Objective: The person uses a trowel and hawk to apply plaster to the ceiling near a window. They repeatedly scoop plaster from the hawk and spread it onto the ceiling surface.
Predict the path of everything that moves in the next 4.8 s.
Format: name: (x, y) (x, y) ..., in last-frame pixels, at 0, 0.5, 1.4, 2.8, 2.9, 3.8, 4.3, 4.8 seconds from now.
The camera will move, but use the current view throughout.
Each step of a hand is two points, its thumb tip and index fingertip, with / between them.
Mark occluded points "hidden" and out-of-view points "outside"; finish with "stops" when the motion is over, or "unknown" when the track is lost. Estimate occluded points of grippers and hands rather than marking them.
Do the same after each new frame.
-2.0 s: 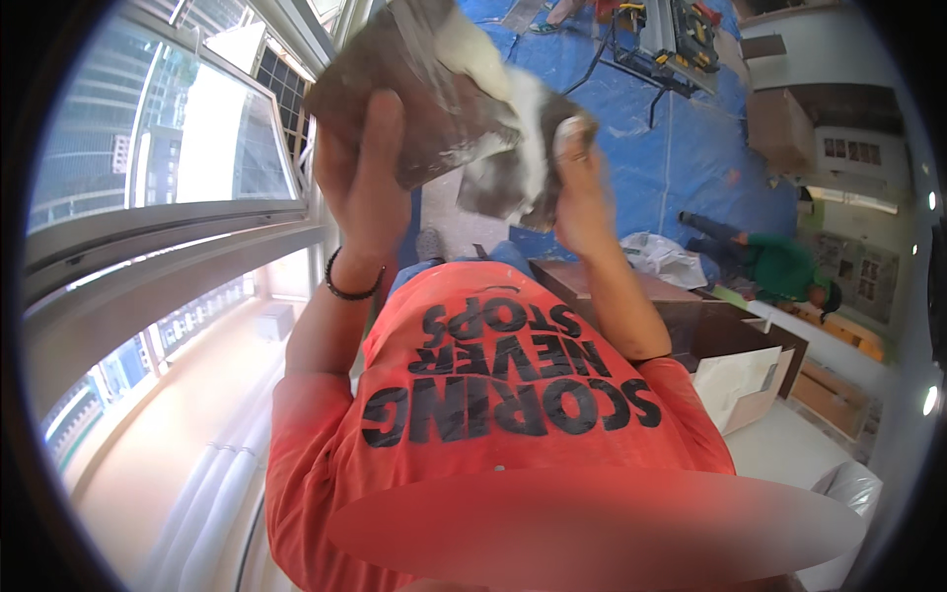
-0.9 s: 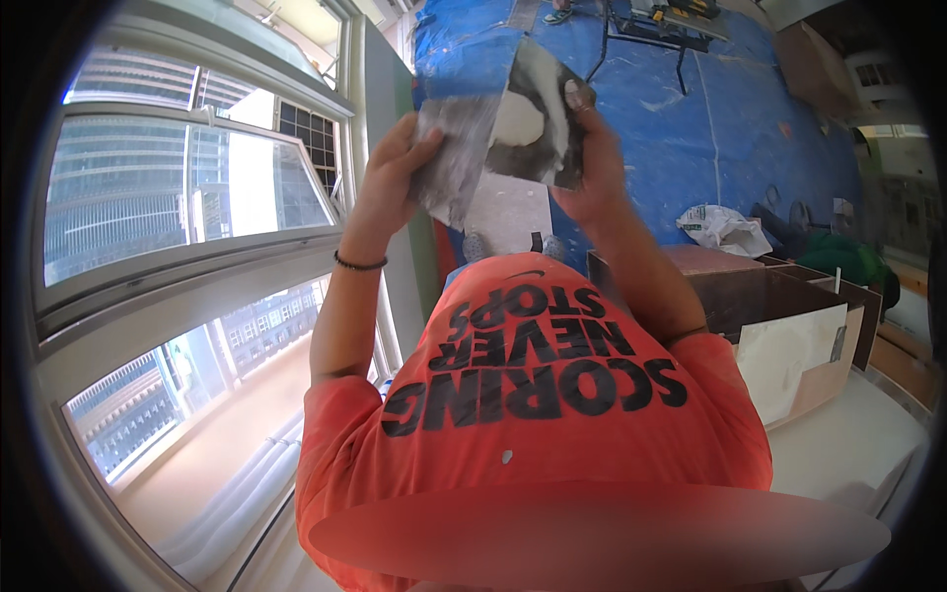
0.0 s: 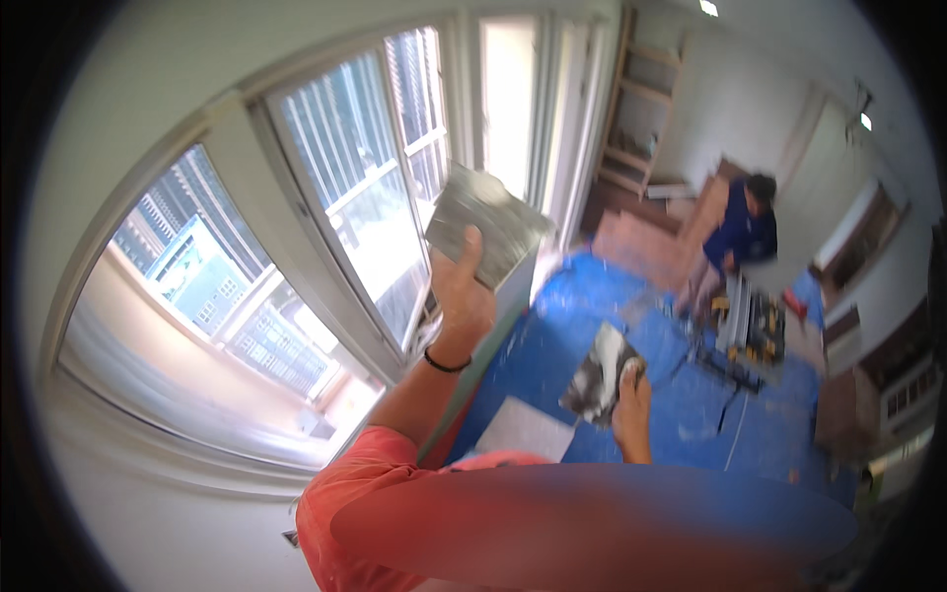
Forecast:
flat metal plastering blade: (485, 226) hidden hidden hidden hidden outside outside hidden
metal hawk plate with plaster: (601, 376) (600, 374) (628, 399) (628, 390) (629, 392) (652, 399) (647, 393) (645, 403)
left hand: (470, 233)/(460, 208) outside unknown
right hand: (630, 367)/(610, 366) (635, 361)/(613, 355) (664, 389)/(642, 378) (666, 382)/(644, 373) (666, 382)/(645, 372) (690, 400)/(668, 384) (684, 387)/(661, 376) (683, 399)/(661, 387)

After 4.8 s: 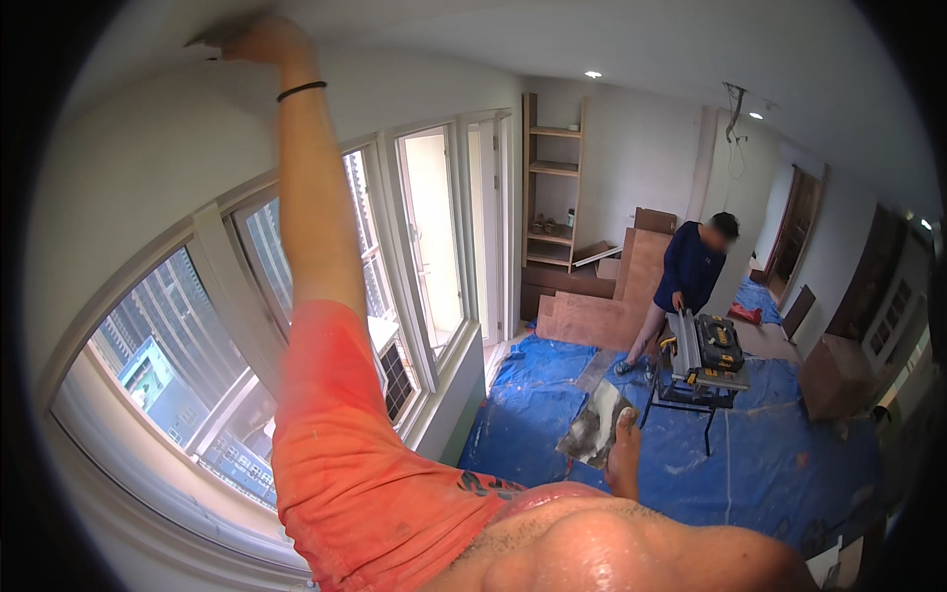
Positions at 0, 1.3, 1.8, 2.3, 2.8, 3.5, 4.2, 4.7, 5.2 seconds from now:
flat metal plastering blade: (210, 37) (499, 408) (428, 405) (330, 472) (388, 568) outside outside outside outside
metal hawk plate with plaster: (596, 426) (529, 389) (458, 378) (393, 406) (361, 458) outside outside outside outside
left hand: (248, 21)/(222, 33) (476, 427)/(515, 403) (419, 417)/(414, 410) (313, 477)/(316, 472) (391, 570)/(384, 570) outside outside outside outside
right hand: (629, 410)/(609, 409) (542, 382)/(522, 375) (467, 366)/(459, 360) (399, 384)/(387, 387) (373, 457)/(349, 451) outside outside outside outside

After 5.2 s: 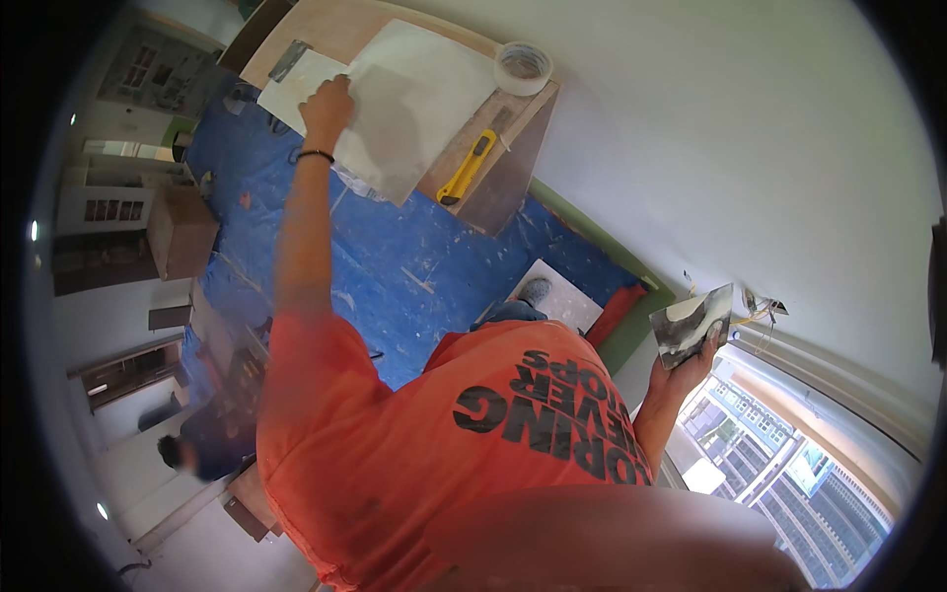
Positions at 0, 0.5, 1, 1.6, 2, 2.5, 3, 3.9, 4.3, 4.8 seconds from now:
flat metal plastering blade: (346, 84) (421, 97) (483, 299) (682, 463) (687, 325) (340, 97) (380, 103) (676, 452) (713, 462) (695, 523)
metal hawk plate with plaster: (691, 326) (674, 308) (630, 306) (711, 468) (715, 470) (714, 398) (705, 389) (736, 462) (687, 509) (703, 519)
left hand: (348, 89)/(351, 83) (406, 105)/(406, 92) (480, 320)/(493, 295) (669, 457)/(696, 473) (656, 341)/(676, 323) (341, 109)/(336, 96) (373, 111)/(374, 100) (671, 456)/(684, 430) (720, 462)/(733, 444) (673, 523)/(686, 534)
right hand: (711, 335)/(711, 312) (701, 315)/(696, 294) (670, 300)/(648, 279) (740, 469)/(740, 445) (736, 484)/(744, 458) (736, 407)/(738, 381) (727, 398)/(728, 369) (750, 488)/(760, 457) (715, 515)/(696, 495) (706, 532)/(716, 515)

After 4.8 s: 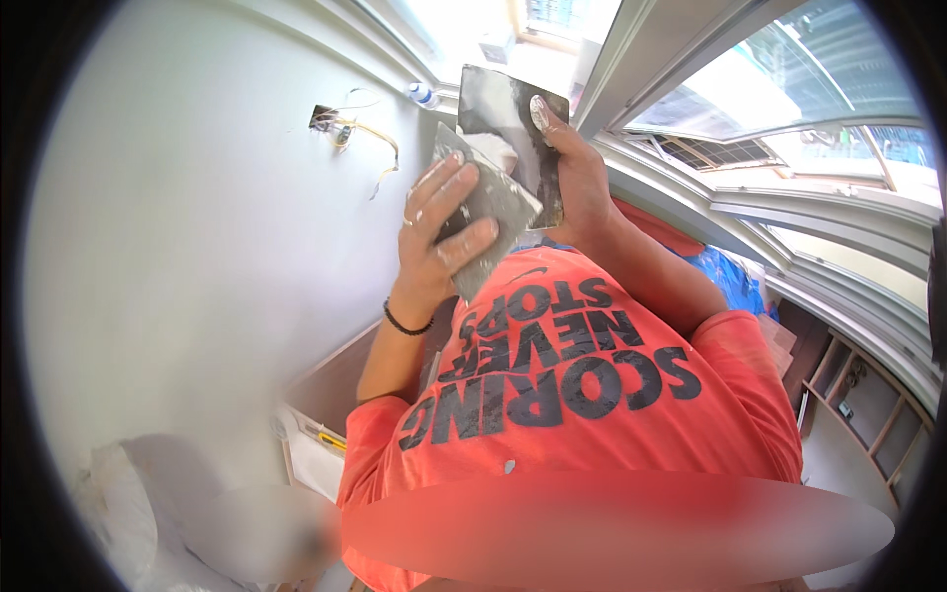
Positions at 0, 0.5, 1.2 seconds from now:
flat metal plastering blade: (481, 207) (338, 136) (450, 168)
metal hawk plate with plaster: (513, 136) (481, 123) (489, 199)
left hand: (499, 250)/(499, 224) (315, 153)/(320, 129) (438, 140)/(480, 135)
right hand: (541, 103)/(500, 109) (512, 97)/(498, 94) (531, 174)/(513, 153)

